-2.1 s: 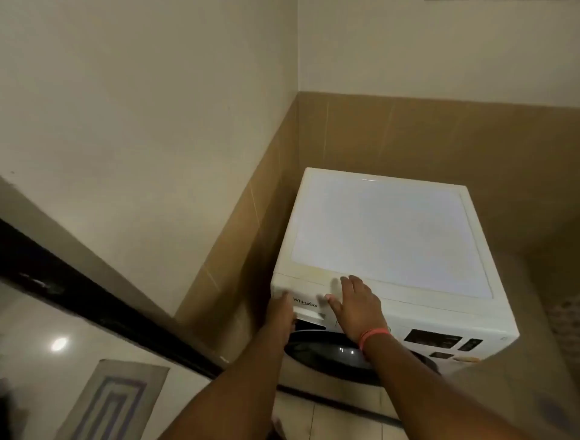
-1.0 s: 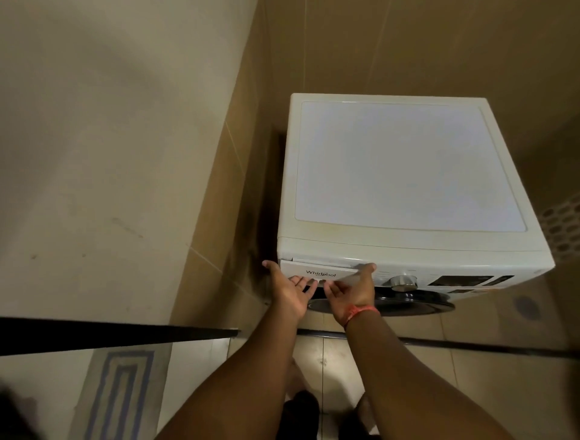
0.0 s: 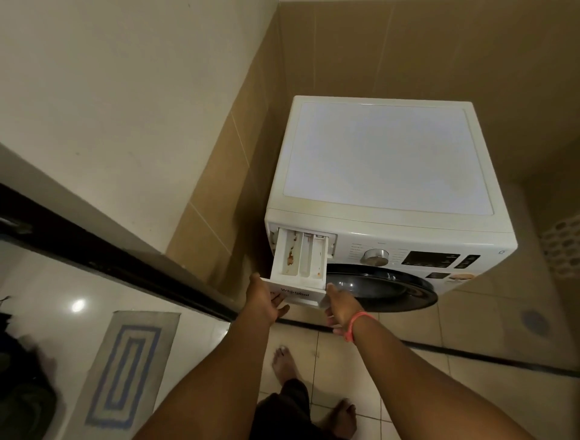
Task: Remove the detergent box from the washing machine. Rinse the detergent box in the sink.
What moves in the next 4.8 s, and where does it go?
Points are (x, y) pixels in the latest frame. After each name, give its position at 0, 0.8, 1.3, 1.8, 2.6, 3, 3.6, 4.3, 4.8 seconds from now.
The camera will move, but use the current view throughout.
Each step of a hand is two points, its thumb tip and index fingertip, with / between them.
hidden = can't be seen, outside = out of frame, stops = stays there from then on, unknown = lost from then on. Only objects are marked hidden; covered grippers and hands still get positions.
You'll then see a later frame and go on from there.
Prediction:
white detergent drawer: (300, 259) (295, 254) (295, 257) (294, 261) (304, 298) (359, 329) (546, 362) outside outside
left hand: (259, 274)/(276, 280) (277, 259)/(274, 249) (279, 270)/(282, 252) (278, 277)/(280, 251) (281, 326)/(284, 297) (326, 347)/(332, 316) (485, 346)/(511, 333) outside outside
right hand: (330, 285)/(323, 303) (297, 257)/(311, 236) (297, 260)/(313, 242) (295, 266)/(308, 241) (314, 316)/(318, 281) (378, 347)/(392, 309) (563, 407)/(567, 391) outside outside

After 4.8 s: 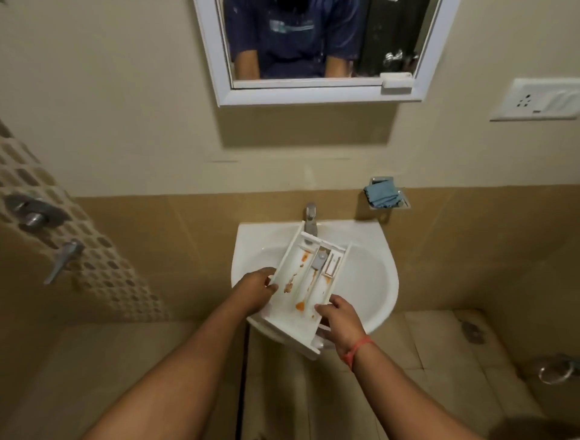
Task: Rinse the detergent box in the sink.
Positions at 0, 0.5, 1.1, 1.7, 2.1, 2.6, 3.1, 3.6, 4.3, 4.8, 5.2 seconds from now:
white detergent drawer: (302, 287) (319, 274) (323, 267) (320, 265) (317, 266) (320, 259) (320, 258) (319, 264) (329, 271) stops
left hand: (276, 282)/(276, 269) (293, 264)/(277, 257) (291, 267)/(286, 248) (293, 257)/(283, 246) (297, 251)/(280, 237) (301, 242)/(286, 224) (293, 238)/(274, 224) (283, 248)/(270, 233) (298, 263)/(283, 249) stops
right hand: (318, 308)/(314, 299) (312, 293)/(309, 288) (330, 292)/(326, 283) (332, 249)/(332, 255) (307, 216)/(314, 212) (314, 208)/(315, 210) (333, 213)/(329, 214) (300, 249)/(297, 247) (308, 257)/(303, 251) (316, 268)/(318, 259) (325, 265)/(330, 254)

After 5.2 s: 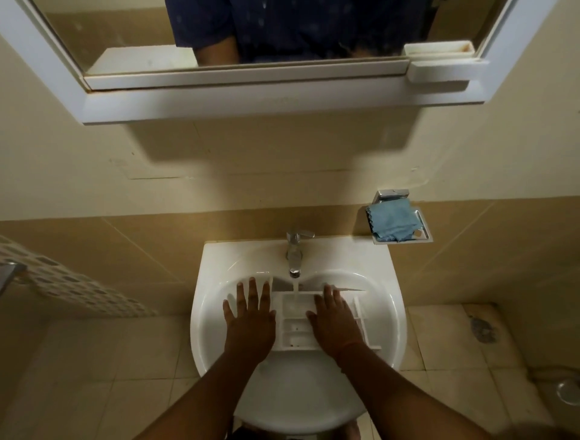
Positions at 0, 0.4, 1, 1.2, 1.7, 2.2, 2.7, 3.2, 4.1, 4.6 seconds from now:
right hand: (310, 310)/(319, 289) (314, 296)/(318, 283) (295, 337)/(295, 314) (296, 323)/(309, 317) (282, 327)/(292, 325) (294, 287)/(286, 290) (316, 328)/(332, 326) (300, 305)/(301, 314) (314, 287)/(306, 291) (302, 359)/(297, 332)

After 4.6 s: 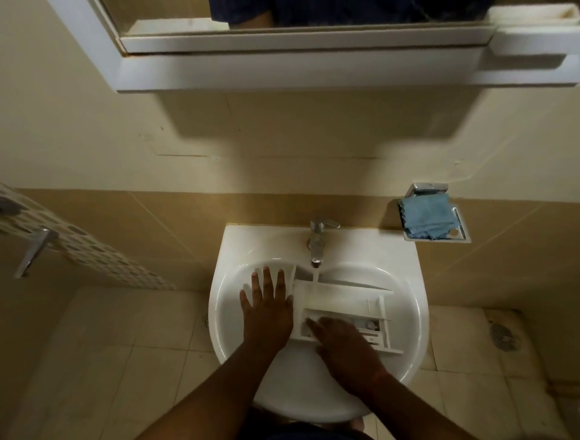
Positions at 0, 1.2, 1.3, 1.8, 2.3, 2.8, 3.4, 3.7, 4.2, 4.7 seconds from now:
white detergent drawer: (337, 315) (338, 312) (339, 312) (338, 312) (333, 337) (337, 340) (335, 338) (330, 336) (331, 338) (302, 346)
left hand: (289, 299)/(277, 279) (287, 298)/(275, 277) (287, 298)/(274, 277) (293, 299)/(276, 276) (287, 299)/(290, 287) (295, 295)/(298, 285) (308, 273)/(309, 272) (316, 273)/(301, 253) (307, 284)/(313, 289) (304, 287)/(305, 293)
right hand: (317, 349)/(314, 323) (350, 313)/(347, 317) (373, 317)/(374, 319) (364, 292)/(360, 283) (351, 306)/(358, 292) (363, 318)/(360, 319) (371, 338)/(363, 324) (363, 349)/(358, 329) (351, 369)/(357, 339) (359, 307)/(375, 286)

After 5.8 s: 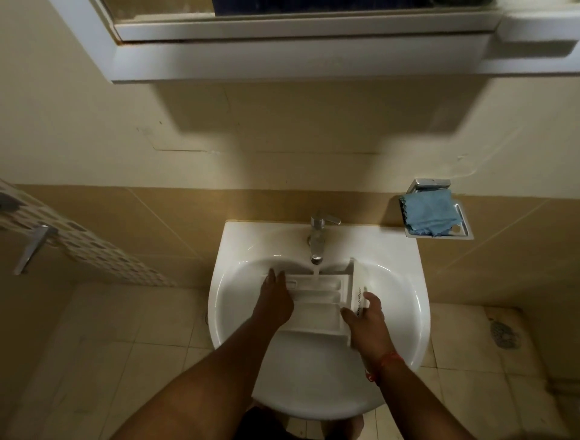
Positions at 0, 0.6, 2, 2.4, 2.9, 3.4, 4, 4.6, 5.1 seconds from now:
white detergent drawer: (314, 304) (311, 306) (317, 307) (316, 311) (316, 310) (315, 307) (293, 302) (291, 305) (291, 301)
left hand: (285, 293)/(279, 269) (280, 307)/(279, 291) (272, 312)/(275, 305) (286, 315)/(280, 298) (291, 320)/(282, 300) (280, 310)/(275, 302) (257, 292)/(249, 285) stops
right hand: (342, 307)/(359, 291) (324, 274)/(322, 269) (302, 294)/(300, 290) (291, 289)/(284, 283) (307, 277)/(297, 273) (316, 271)/(311, 273) (317, 279)/(316, 281) (309, 283)/(307, 283) (306, 320)/(317, 291)

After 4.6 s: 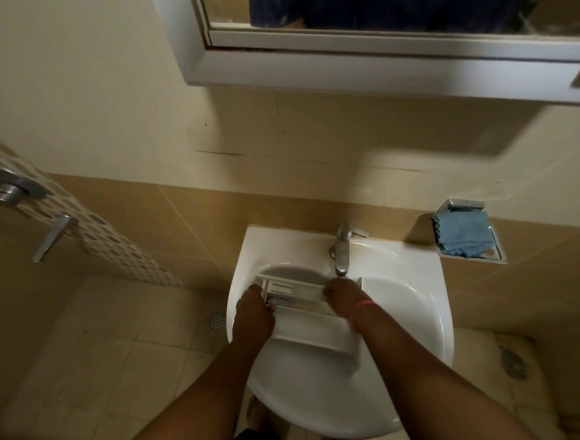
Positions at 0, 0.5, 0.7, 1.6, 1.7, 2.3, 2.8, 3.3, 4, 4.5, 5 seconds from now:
white detergent drawer: (310, 316) (311, 311) (308, 312) (314, 314) (322, 313) (366, 318) (362, 318) (361, 315) (351, 305) (351, 299) (359, 307)
left hand: (276, 302)/(268, 294) (274, 299)/(266, 293) (275, 302)/(266, 295) (278, 300)/(270, 293) (285, 297)/(277, 292) (322, 302)/(321, 297) (314, 299)/(315, 292) (311, 298)/(321, 293) (307, 296)/(306, 297) (306, 291)/(305, 289) (317, 295)/(317, 292)
right hand: (330, 295)/(327, 294) (327, 332)/(338, 303) (333, 295)/(333, 284) (353, 317)/(359, 313) (362, 317)/(371, 309) (392, 318)/(416, 300) (385, 324)/(414, 299) (389, 324)/(419, 296) (381, 277)/(395, 273) (387, 259)/(392, 270) (392, 287)/(415, 280)

